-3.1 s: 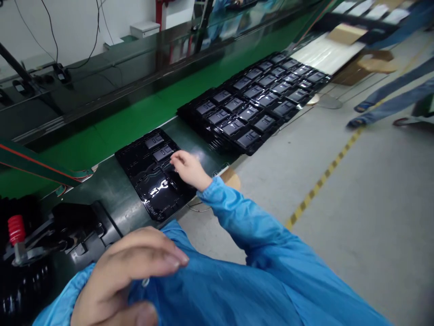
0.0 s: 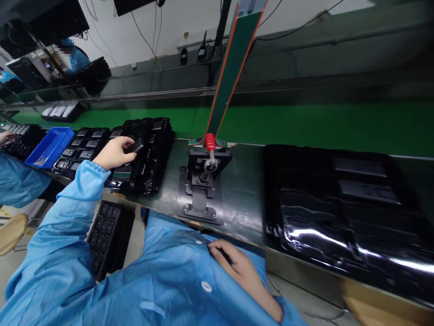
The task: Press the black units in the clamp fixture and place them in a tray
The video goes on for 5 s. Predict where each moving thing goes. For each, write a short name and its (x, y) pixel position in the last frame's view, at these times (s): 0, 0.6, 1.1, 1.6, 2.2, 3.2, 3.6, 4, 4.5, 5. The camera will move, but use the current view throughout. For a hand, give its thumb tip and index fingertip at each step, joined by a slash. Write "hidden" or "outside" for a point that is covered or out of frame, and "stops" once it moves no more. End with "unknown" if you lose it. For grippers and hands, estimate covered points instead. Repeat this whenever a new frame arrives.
black rectangular unit: (134, 148) (140, 155) (148, 156) (150, 153) (151, 151) (149, 151) (150, 151) (148, 147) (158, 146) (165, 149)
black plastic tray: (138, 156) (138, 156) (138, 156) (138, 156) (138, 156) (132, 152) (132, 152) (129, 150) (134, 144) (138, 145)
left hand: (135, 155)/(135, 145) (140, 161)/(139, 152) (149, 164)/(149, 155) (152, 160)/(152, 152) (152, 159)/(153, 150) (151, 157)/(151, 149) (151, 157)/(151, 148) (148, 154)/(147, 145) (159, 152)/(159, 144) (165, 157)/(164, 147)
right hand: (211, 246)/(207, 249) (217, 250)/(213, 251) (176, 213)/(175, 211) (148, 180)/(154, 182) (149, 178)/(155, 176) (143, 180)/(146, 177) (142, 180)/(145, 174) (139, 179)/(142, 172) (144, 174)/(148, 169) (149, 175)/(158, 178)

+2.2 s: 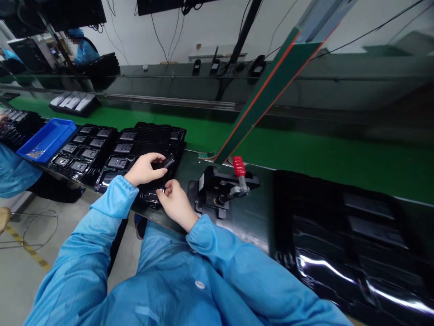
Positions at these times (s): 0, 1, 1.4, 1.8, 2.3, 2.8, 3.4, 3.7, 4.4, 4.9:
black rectangular unit: (165, 162) (163, 161) (164, 161) (163, 157) (175, 158) (180, 162) (180, 167) (184, 177) (203, 232) (205, 226)
left hand: (165, 170)/(166, 160) (164, 168)/(164, 159) (165, 168)/(164, 158) (163, 165)/(162, 154) (175, 165)/(174, 155) (179, 170)/(179, 159) (180, 175)/(178, 163) (183, 186)/(182, 173) (201, 242)/(202, 226) (207, 236)/(206, 216)
right hand: (158, 190)/(165, 188) (153, 192)/(157, 189) (153, 193)/(155, 186) (150, 192)/(152, 183) (157, 187)/(160, 181) (159, 187)/(168, 192) (181, 205)/(183, 204) (190, 220)/(190, 217) (204, 262)/(200, 233) (214, 237)/(208, 217)

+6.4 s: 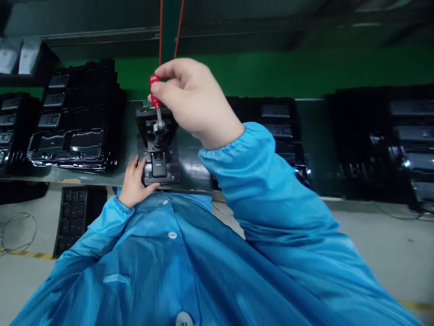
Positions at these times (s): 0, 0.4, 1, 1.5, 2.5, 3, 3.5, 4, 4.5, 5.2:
black rectangular unit: (159, 165) (159, 165) hidden hidden hidden hidden hidden (165, 162) (165, 162) (187, 191)
red-handled clamp lever: (155, 91) (175, 133) hidden hidden hidden hidden hidden (173, 84) (170, 89) (170, 89)
left hand: (157, 184)/(146, 158) (163, 180)/(153, 154) (196, 170)/(214, 159) (182, 173)/(207, 169) (183, 142)/(195, 141) (186, 173)/(192, 167) (169, 174)/(179, 156) (159, 165)/(157, 161) (163, 155)/(157, 154) (182, 184)/(175, 174)
right hand: (149, 83)/(153, 83) (173, 115)/(177, 151) (144, 171)/(144, 164) (141, 183)/(142, 171) (158, 144)/(149, 149) (157, 167)/(147, 160) (153, 171)/(151, 165) (162, 69)/(165, 86) (207, 123)/(202, 129) (191, 181)/(193, 179)

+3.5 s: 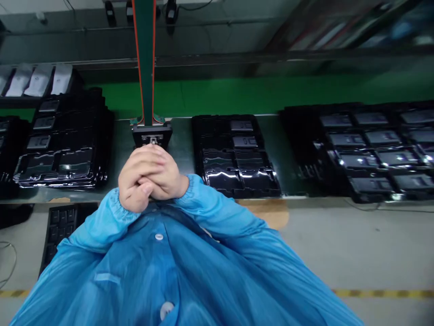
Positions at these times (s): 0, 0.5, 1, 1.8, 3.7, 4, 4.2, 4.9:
black rectangular unit: hidden (152, 174) (152, 174) (168, 200) (249, 159) stops
black rectangular unit: (39, 141) (39, 141) (39, 141) hidden (42, 143) (44, 141) (45, 141) (85, 163)
left hand: (149, 186)/(158, 170) (147, 178)/(145, 174) (150, 169)/(145, 167) (167, 194)/(161, 185) (39, 150)/(46, 136) (43, 150)/(50, 134) (43, 150)/(50, 134) (90, 170)/(86, 156)
right hand: (138, 184)/(137, 179) (142, 100)/(146, 111) (181, 141)/(178, 145) (175, 190)/(177, 189) unknown

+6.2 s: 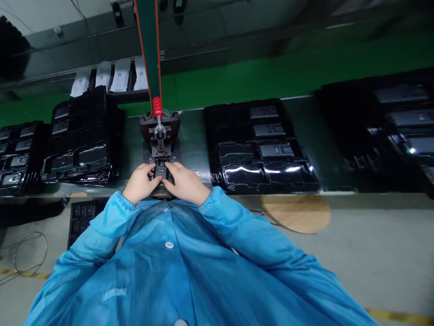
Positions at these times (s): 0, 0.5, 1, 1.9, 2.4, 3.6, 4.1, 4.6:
black rectangular unit: (161, 170) (162, 173) (164, 173) (163, 171) (164, 171) hidden hidden (145, 152)
red-handled clamp lever: (157, 107) (157, 107) (157, 107) (157, 107) (157, 107) hidden hidden (171, 153)
left hand: (159, 177)/(158, 166) (160, 177)/(159, 165) (162, 177)/(160, 165) (163, 181)/(159, 166) (163, 181)/(158, 167) (188, 166)/(194, 168) unknown
right hand: (164, 180)/(164, 164) (166, 182)/(165, 165) (168, 176)/(167, 165) (225, 228)/(228, 223) (182, 121)/(178, 108) unknown

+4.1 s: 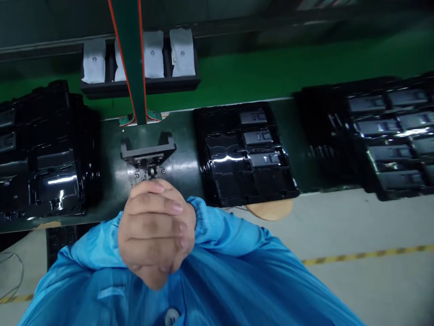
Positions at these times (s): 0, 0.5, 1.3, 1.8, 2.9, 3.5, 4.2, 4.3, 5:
black rectangular unit: hidden (128, 220) (154, 197) (152, 242) (277, 274) outside (313, 197) (306, 184) (286, 187)
red-handled clamp lever: hidden (166, 210) (143, 133) stops

